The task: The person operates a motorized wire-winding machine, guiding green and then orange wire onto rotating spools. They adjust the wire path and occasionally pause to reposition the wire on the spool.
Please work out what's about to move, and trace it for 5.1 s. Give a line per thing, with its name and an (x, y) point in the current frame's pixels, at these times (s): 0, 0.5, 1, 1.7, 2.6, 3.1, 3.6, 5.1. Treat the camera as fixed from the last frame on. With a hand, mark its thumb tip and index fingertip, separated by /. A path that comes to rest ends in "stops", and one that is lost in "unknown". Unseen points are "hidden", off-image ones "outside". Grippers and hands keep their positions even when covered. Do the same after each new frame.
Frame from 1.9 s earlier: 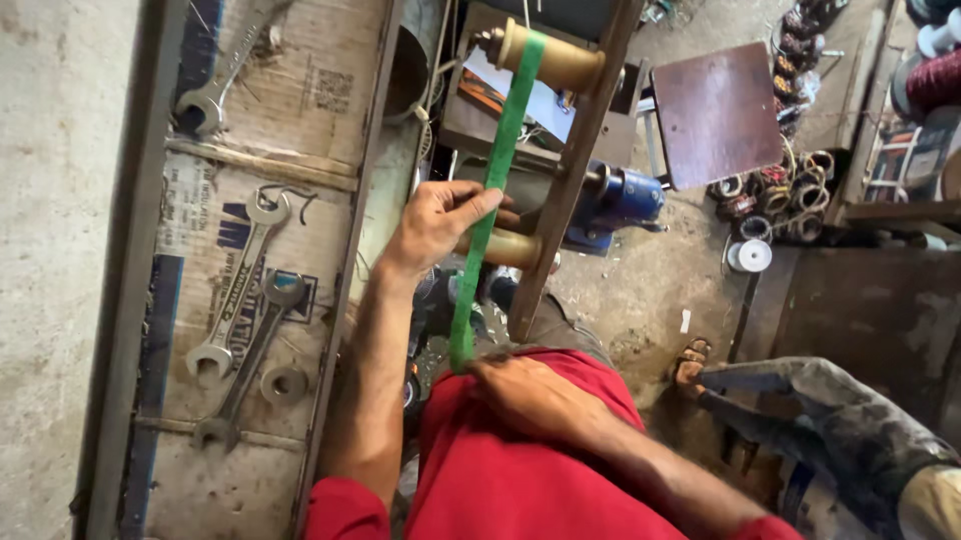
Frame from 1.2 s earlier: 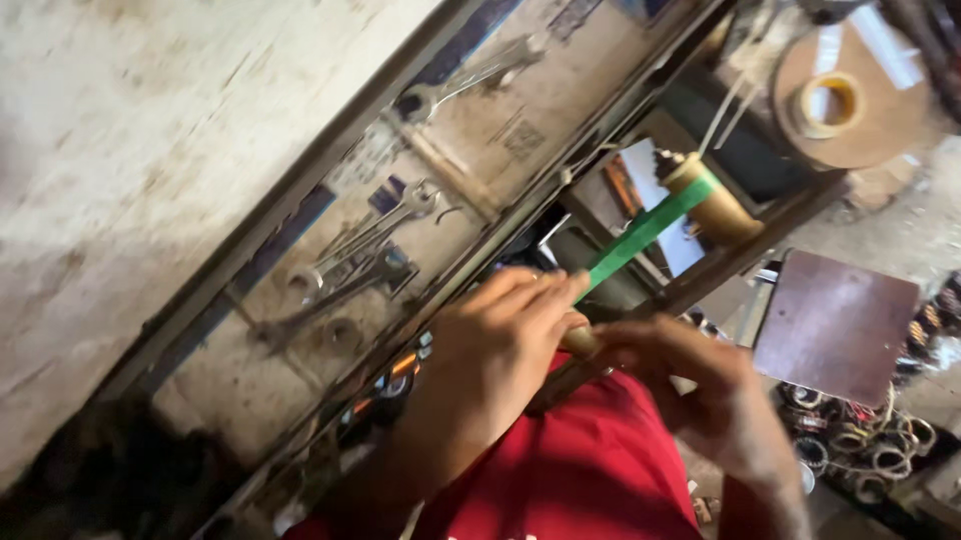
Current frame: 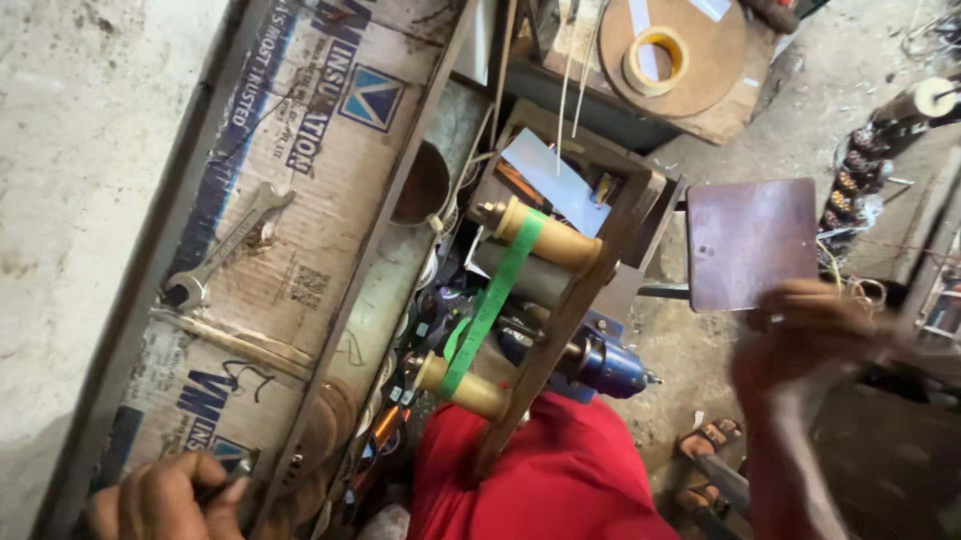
shiny silver open-end wrench: (237, 471) (444, 254) (483, 199) (496, 214) hidden hidden hidden hidden
dark grey open-end wrench: (886, 342) (809, 307) (798, 348) (672, 207) (663, 181) (665, 170) (647, 270) (645, 180)
left hand: (222, 484)/(200, 468) (450, 276)/(459, 274) (476, 190)/(526, 185) (530, 190)/(533, 183) (518, 175)/(522, 198) (521, 177)/(520, 207) stops
right hand: (722, 290)/(715, 279) (783, 296)/(752, 308) (775, 299)/(786, 300) (691, 168)/(670, 174) (651, 189)/(638, 187) (672, 190)/(622, 178) (673, 244)/(699, 243) (639, 165)/(641, 149)

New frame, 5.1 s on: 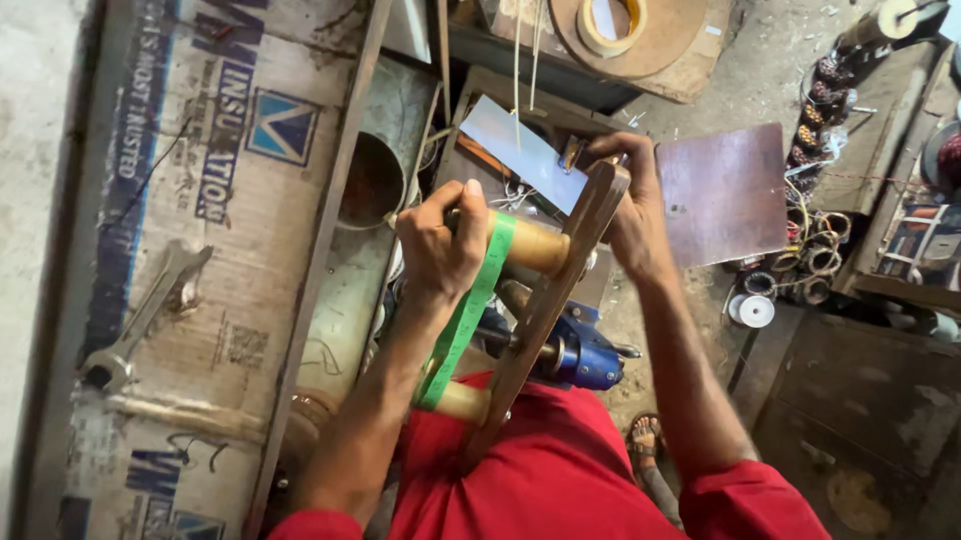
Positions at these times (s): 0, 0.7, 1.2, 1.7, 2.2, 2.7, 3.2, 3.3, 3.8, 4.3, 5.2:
green measuring tape: (471, 310) (471, 310) (471, 310) (471, 310) (471, 310) (471, 310) (458, 327) (454, 329) (440, 351) (433, 347) (442, 338)
dark grey open-end wrench: (616, 162) hidden hidden (837, 304) (642, 346) (410, 396) (129, 457) stops
left hand: (472, 181)/(471, 215) (482, 182)/(474, 214) (481, 197)/(483, 208) (448, 227)/(404, 200) outside outside (439, 398)/(436, 373) (438, 399)/(444, 368) (425, 402)/(433, 381) (424, 403)/(428, 384) (417, 412)/(432, 376)
right hand: (603, 155)/(604, 136) (597, 210)/(561, 196) (559, 264)/(530, 266) (819, 316)/(789, 318) (505, 509)/(565, 433) (580, 410)/(575, 386) (502, 443)/(497, 422) (474, 423)/(470, 384) (401, 476)/(392, 480) (399, 481)/(387, 480) (418, 465)/(409, 429)

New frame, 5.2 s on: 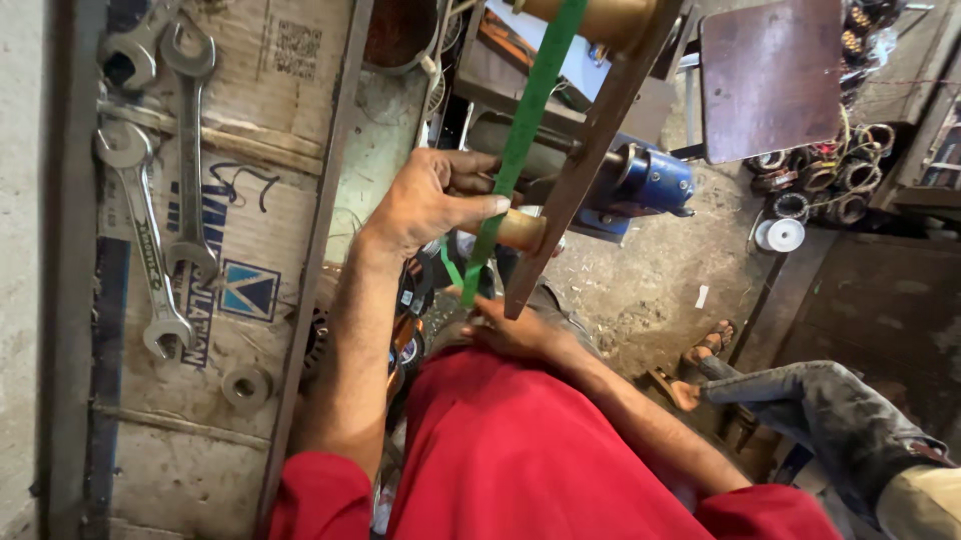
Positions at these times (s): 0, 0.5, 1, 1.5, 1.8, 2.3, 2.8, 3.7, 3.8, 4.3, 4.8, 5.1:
green measuring tape: (512, 158) (534, 100) (551, 95) (544, 88) (554, 24) (491, 152) (525, 76) stops
shiny silver open-end wrench: (146, 240) (146, 240) (146, 240) (146, 240) (146, 240) (146, 240) (146, 240) (192, 145) (403, 119) (483, 9) outside outside
dark grey open-end wrench: (189, 150) (189, 150) (189, 150) (189, 150) (189, 150) (210, 74) outside (762, 72) (760, 74) (734, 70) outside outside
left hand: (500, 206)/(514, 173) (516, 186)/(521, 155) (526, 169)/(515, 164) (522, 161)/(518, 137) (507, 159)/(492, 116) (491, 178)/(481, 131) (400, 176)/(355, 143) (203, 243)/(209, 138) (378, 203)/(405, 86) (493, 16)/outside outside outside
right hand: (468, 328)/(456, 293) (577, 257)/(560, 228) (608, 258)/(589, 213) (602, 259)/(561, 206) (297, 157)/(226, 132) outside (775, 51)/(782, 29) (815, 61)/(841, 31) (820, 60)/(841, 35) (771, 53)/(797, 35) outside outside

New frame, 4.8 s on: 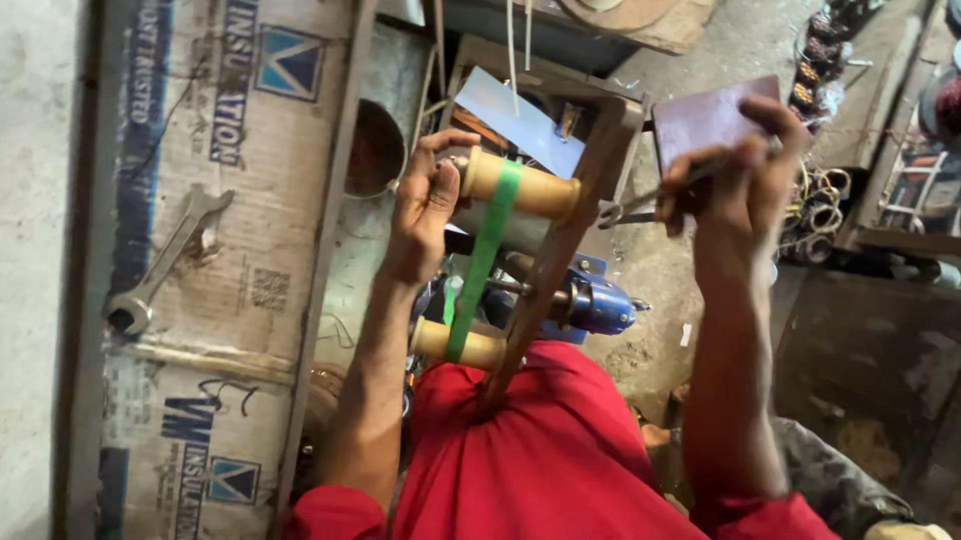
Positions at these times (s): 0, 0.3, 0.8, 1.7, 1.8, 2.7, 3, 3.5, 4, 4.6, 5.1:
shiny silver open-end wrench: (447, 162) (457, 178) (460, 177) hidden hidden hidden hidden hidden hidden hidden (162, 393)
dark grey open-end wrench: (679, 183) (634, 165) (636, 147) (596, 270) (596, 270) (593, 274) (611, 273) (636, 193) (694, 157) (567, 366) (399, 399)
left hand: (460, 168)/(473, 147) (486, 165)/(463, 109) (481, 144)/(482, 169) (480, 142)/(490, 161) (480, 146)/(492, 162) (481, 150)/(486, 177) (490, 148)/(486, 173) (494, 155)/(490, 176) (477, 159)/(483, 156) (531, 361)/(521, 341) (133, 509)/(127, 535)
right hand: (760, 150)/(743, 118) (676, 96)/(655, 94) (629, 150)/(637, 85) (564, 334)/(599, 339) (566, 334)/(597, 339) (558, 336)/(577, 344) (578, 317)/(624, 298) (718, 80)/(710, 97) (759, 82)/(737, 105) (649, 372)/(614, 347) (664, 378)/(651, 352)

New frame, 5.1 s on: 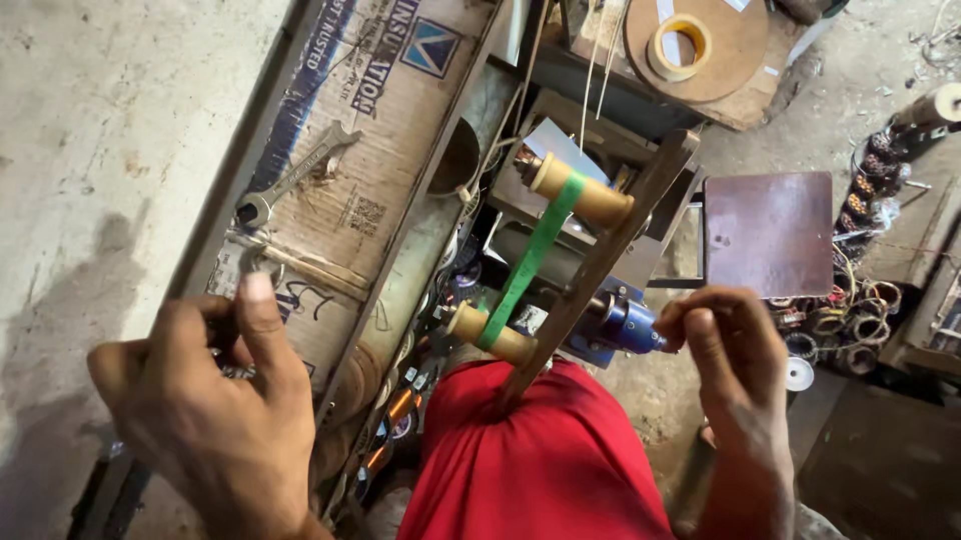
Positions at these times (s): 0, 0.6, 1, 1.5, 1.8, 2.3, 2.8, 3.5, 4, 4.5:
green measuring tape: (532, 258) (525, 272) (519, 274) (513, 287) (509, 292) (503, 330) outside outside outside hidden
shiny silver open-end wrench: (252, 273) (199, 383) (199, 383) (199, 383) (199, 383) (199, 383) hidden hidden hidden hidden
dark grey open-end wrench: (450, 328) (229, 306) (229, 306) (229, 306) (229, 306) (229, 306) hidden hidden hidden hidden
left hand: (260, 301)/(233, 336) (500, 325)/(492, 302) (497, 330)/(504, 319) (493, 337)/(497, 319) (491, 332)/(497, 315) outside/(569, 534) outside outside outside (634, 499)/(602, 498)
right hand: (697, 315)/(686, 302) (565, 405)/(555, 391) (468, 384)/(465, 374) (430, 424)/(416, 423) (428, 422)/(415, 414) outside outside (682, 510)/(668, 478) outside (705, 483)/(714, 418)

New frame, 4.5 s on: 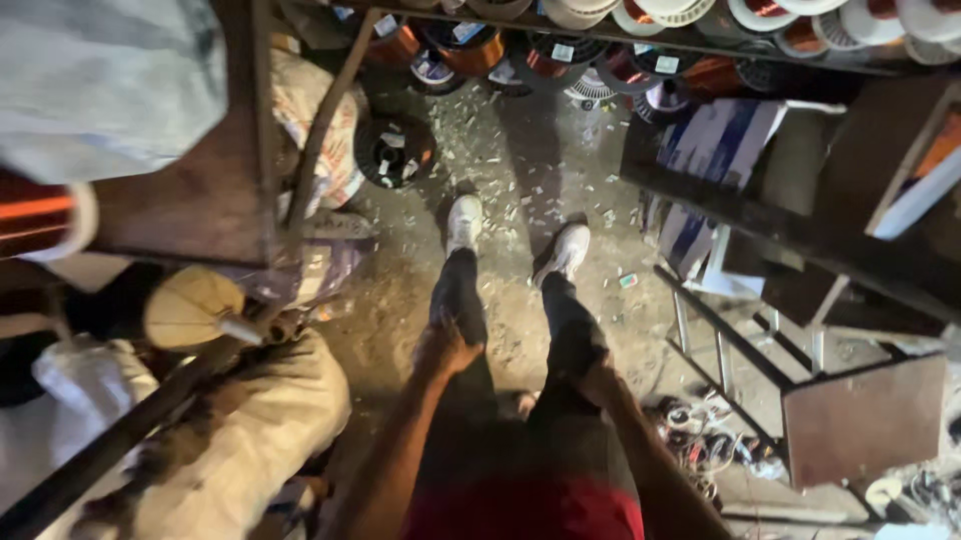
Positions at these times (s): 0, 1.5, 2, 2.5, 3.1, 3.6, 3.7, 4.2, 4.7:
black spool of copper wire: (461, 45) (461, 45) (461, 45) (472, 108) (483, 168) (513, 180) (513, 165) (509, 158) (516, 167)
left hand: (478, 331)/(448, 308) (376, 315)/(380, 300) (430, 286)/(426, 273) (441, 308)/(429, 297) (431, 303)/(421, 298) (424, 310)/(416, 305) (422, 311)/(414, 305) (413, 314)/(408, 308) (409, 313)/(405, 306)
right hand: (558, 366)/(611, 336) (498, 154)/(499, 151) unknown

